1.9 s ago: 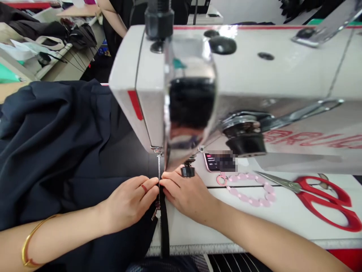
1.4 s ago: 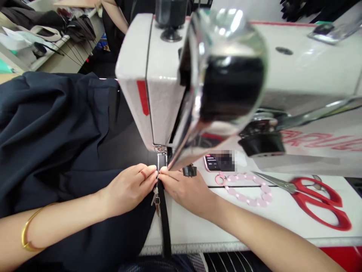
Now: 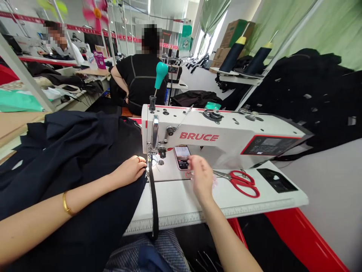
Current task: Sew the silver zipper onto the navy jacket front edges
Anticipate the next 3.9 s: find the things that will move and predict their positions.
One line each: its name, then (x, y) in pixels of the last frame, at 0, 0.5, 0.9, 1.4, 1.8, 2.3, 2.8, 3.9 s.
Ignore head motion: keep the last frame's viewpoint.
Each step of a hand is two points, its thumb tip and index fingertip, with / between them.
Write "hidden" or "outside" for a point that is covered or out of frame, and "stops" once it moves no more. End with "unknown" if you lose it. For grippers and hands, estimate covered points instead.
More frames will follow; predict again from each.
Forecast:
navy jacket: (79, 170) (70, 183) (68, 190) (81, 174) (93, 167) (101, 161) (101, 161) (93, 165)
silver zipper on black tape: (154, 195) (146, 198) (159, 200) (145, 194) (145, 193) (153, 189) (150, 188) (146, 191)
left hand: (144, 167)/(147, 167) (144, 173)/(148, 167) (149, 169)/(146, 167) (145, 159)/(142, 164) (143, 150)/(141, 151) (152, 175)/(152, 166) (147, 166)/(146, 169) (144, 158)/(142, 162)
right hand: (191, 160)/(184, 161) (150, 193)/(144, 190) (156, 178)/(152, 175) (149, 189)/(142, 188) (149, 191)/(142, 190) (158, 182)/(149, 177) (155, 184)/(146, 181) (151, 189)/(142, 188)

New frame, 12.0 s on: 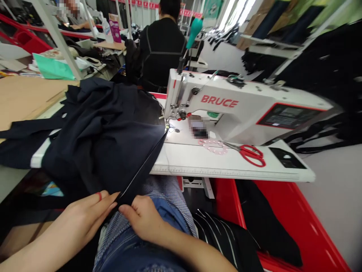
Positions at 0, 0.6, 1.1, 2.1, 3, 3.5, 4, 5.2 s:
navy jacket: (105, 132) (110, 137) (113, 137) (119, 129) (125, 125) stops
silver zipper on black tape: (147, 165) (147, 164) (150, 164) (163, 160) (166, 157) (166, 156) stops
left hand: (112, 206)/(123, 195) (111, 205)/(124, 196) (110, 214)/(127, 200) (161, 147)/(163, 145) (160, 134)/(162, 128) (161, 140)/(162, 132) (163, 140)/(168, 135) (160, 147)/(159, 133)
right hand: (120, 206)/(121, 217) (124, 198)/(130, 215) (131, 208)/(132, 212) (151, 202)/(146, 201) (157, 200)/(154, 198) (159, 197)/(156, 196) (161, 196)/(158, 196) (167, 188)/(161, 190)

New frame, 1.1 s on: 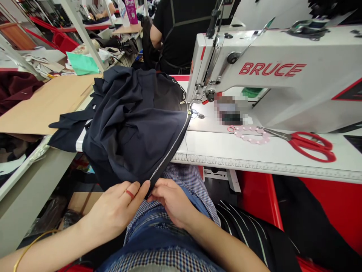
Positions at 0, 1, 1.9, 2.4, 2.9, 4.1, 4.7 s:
navy jacket: (133, 125) (138, 117) (144, 112) (142, 111) (145, 111) (144, 112) (147, 108)
silver zipper on black tape: (171, 153) (185, 149) (187, 145) (188, 144) stops
left hand: (135, 196)/(149, 186) (182, 134)/(184, 132) (180, 121)/(182, 114) (182, 127)/(182, 119) (184, 127)/(189, 122) (181, 135)/(179, 120) (186, 130)/(189, 125)
right hand: (153, 193)/(154, 197) (172, 190)/(168, 188) (179, 189)/(176, 186) (181, 186)/(178, 185) (183, 186)/(180, 185) (189, 178)/(182, 179) (189, 172)/(185, 177)

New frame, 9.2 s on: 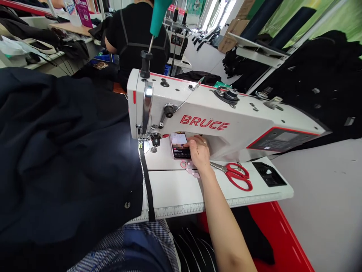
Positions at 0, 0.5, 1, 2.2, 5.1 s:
navy jacket: (68, 159) (68, 159) (56, 158) (82, 142) (80, 142)
silver zipper on black tape: (147, 180) (147, 180) (145, 174) (145, 161) (145, 168)
right hand: (192, 140)/(184, 147) (185, 149)/(180, 152) (138, 222)/(131, 203) (126, 179)/(132, 178) (123, 207)/(121, 202)

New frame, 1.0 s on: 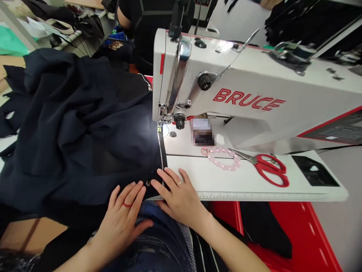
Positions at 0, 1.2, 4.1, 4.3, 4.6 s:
navy jacket: (85, 136) (105, 123) stops
silver zipper on black tape: (163, 157) (164, 144) (167, 151) stops
left hand: (146, 213)/(145, 192) (134, 172)/(125, 168) (138, 185)/(144, 172) (145, 165)/(140, 167) (147, 164)/(139, 164)
right hand: (158, 200)/(152, 182) (147, 160)/(152, 160) (145, 185)/(143, 180) (144, 194)/(136, 187) (145, 192)/(137, 186)

